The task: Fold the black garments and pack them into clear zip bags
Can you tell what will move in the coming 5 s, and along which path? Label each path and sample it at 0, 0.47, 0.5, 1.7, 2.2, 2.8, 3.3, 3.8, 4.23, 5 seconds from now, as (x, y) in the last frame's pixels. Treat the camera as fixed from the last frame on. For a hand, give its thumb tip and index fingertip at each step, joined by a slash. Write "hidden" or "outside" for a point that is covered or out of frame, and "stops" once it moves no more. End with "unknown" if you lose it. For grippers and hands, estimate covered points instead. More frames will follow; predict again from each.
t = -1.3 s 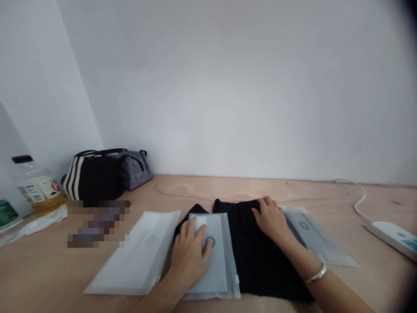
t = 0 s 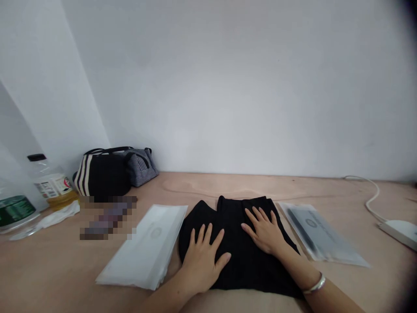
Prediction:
black balaclava: (254, 213) (258, 213) (258, 213) (246, 213) (236, 211) (238, 212) (235, 213) (260, 248) (241, 243) (248, 242)
left hand: (230, 255)/(225, 231) (224, 243)/(217, 225) (222, 240)/(215, 223) (227, 240)/(230, 221) (207, 221)/(193, 210) (217, 211)/(212, 204) (208, 199)/(207, 197) (202, 248)/(211, 234) (229, 256)/(223, 230) (231, 250)/(225, 227)
right hand: (244, 224)/(247, 210) (268, 217)/(275, 211) (268, 217)/(275, 212) (251, 222)/(250, 209) (252, 222)/(251, 209) (255, 212)/(253, 207) (265, 203)/(263, 204) (294, 254)/(294, 250) (239, 249)/(238, 224) (254, 222)/(250, 213)

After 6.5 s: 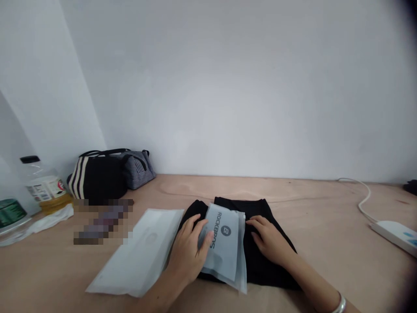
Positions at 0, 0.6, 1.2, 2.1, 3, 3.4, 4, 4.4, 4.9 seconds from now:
black balaclava: hidden hidden hidden hidden hidden hidden (227, 235) (256, 212) (253, 213)
frosted zip bag with logo: (220, 245) (214, 253) (205, 251) (205, 250) (205, 251) (205, 250) (208, 249) (207, 250) (215, 255)
left hand: (208, 233)/(208, 222) (219, 238)/(220, 222) (222, 239)/(221, 221) (219, 238)/(218, 221) (215, 233)/(218, 217) (214, 240)/(212, 225) (217, 241)/(215, 223) (216, 243)/(212, 226) (202, 234)/(208, 227)
right hand: (256, 233)/(245, 223) (248, 240)/(246, 224) (247, 230)/(245, 223) (222, 239)/(226, 249) (227, 229)/(224, 223) (225, 229)/(223, 227) (231, 228)/(231, 223) (265, 208)/(265, 207) (241, 226)/(245, 210)

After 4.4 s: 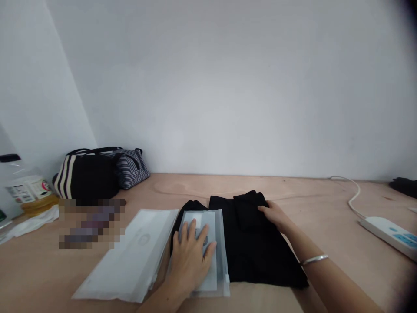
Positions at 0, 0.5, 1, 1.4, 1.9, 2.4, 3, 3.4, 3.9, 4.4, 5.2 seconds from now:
black balaclava: (251, 211) (248, 212) (249, 211) (249, 212) (248, 212) (242, 208) (236, 212) (237, 211) (224, 212) stops
frosted zip bag with logo: (201, 252) (209, 257) (139, 254) (132, 248) (124, 247) stops
left hand: (211, 243)/(207, 226) (196, 234)/(203, 228) (140, 228)/(139, 223) (159, 252)/(168, 224) (211, 257)/(213, 231) unknown
right hand: (261, 207)/(260, 206) (237, 225)/(241, 209) (236, 225)/(241, 209) unknown

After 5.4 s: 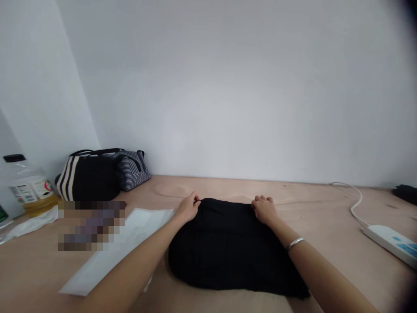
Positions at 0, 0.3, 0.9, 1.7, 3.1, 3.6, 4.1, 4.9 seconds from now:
black balaclava: (226, 216) (230, 218) (233, 247) (229, 245) (222, 192) (223, 204) (228, 251) (232, 266)
left hand: (201, 201)/(200, 197) (197, 200)/(200, 196) (183, 273)/(191, 268) (212, 258)/(208, 231) (208, 208)/(209, 198) (200, 223)/(203, 226) (218, 258)/(218, 236) (210, 287)/(219, 260)
right hand: (257, 208)/(253, 208) (265, 206)/(262, 207) (293, 282)/(290, 278) (249, 260)/(244, 237) (234, 210)/(233, 200) (246, 230)/(241, 231) (237, 249)/(236, 228) (250, 270)/(245, 252)

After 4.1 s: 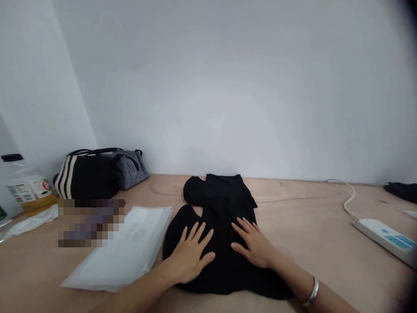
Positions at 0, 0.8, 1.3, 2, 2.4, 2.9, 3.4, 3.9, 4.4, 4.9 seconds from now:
black balaclava: (225, 245) (228, 258) (221, 268) (219, 236) (219, 237) (220, 236) (230, 235) (220, 233) (232, 232) (211, 234)
left hand: (215, 251)/(215, 231) (206, 277)/(215, 253) outside/(169, 301) (199, 218)/(200, 209) (212, 235)/(205, 220) (185, 233)/(193, 217) (185, 233)/(186, 220) (199, 217)/(201, 210) (232, 256)/(230, 229) (180, 212)/(184, 208)
right hand: (233, 243)/(232, 224) (245, 261)/(241, 245) outside (243, 215)/(239, 214) unknown

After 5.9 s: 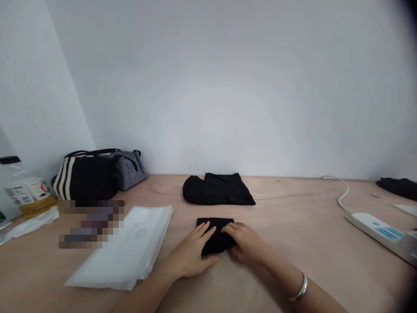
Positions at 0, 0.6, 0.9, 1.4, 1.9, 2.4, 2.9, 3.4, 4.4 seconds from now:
black balaclava: (217, 237) (222, 238) (219, 239) (233, 232) (234, 230) (231, 228) (233, 235) (227, 250) (225, 252)
frosted zip bag with logo: (125, 247) (125, 247) (125, 247) (127, 246) (175, 245) (200, 245) (201, 244) (195, 240) (213, 227)
left hand: (214, 260)/(215, 228) (208, 226)/(211, 216) (216, 243)/(218, 224) (165, 224)/(157, 227) (194, 224)/(192, 230) (213, 229)/(215, 235) (213, 229)/(216, 237) (217, 230)/(221, 235) (219, 266)/(226, 238)
right hand: (237, 249)/(222, 235) (238, 228)/(229, 218) (222, 250)/(215, 227) (232, 226)/(235, 221) (228, 250)/(222, 223) (227, 236)/(222, 217) (224, 247)/(216, 229) (218, 247)/(212, 234) (234, 266)/(228, 233)

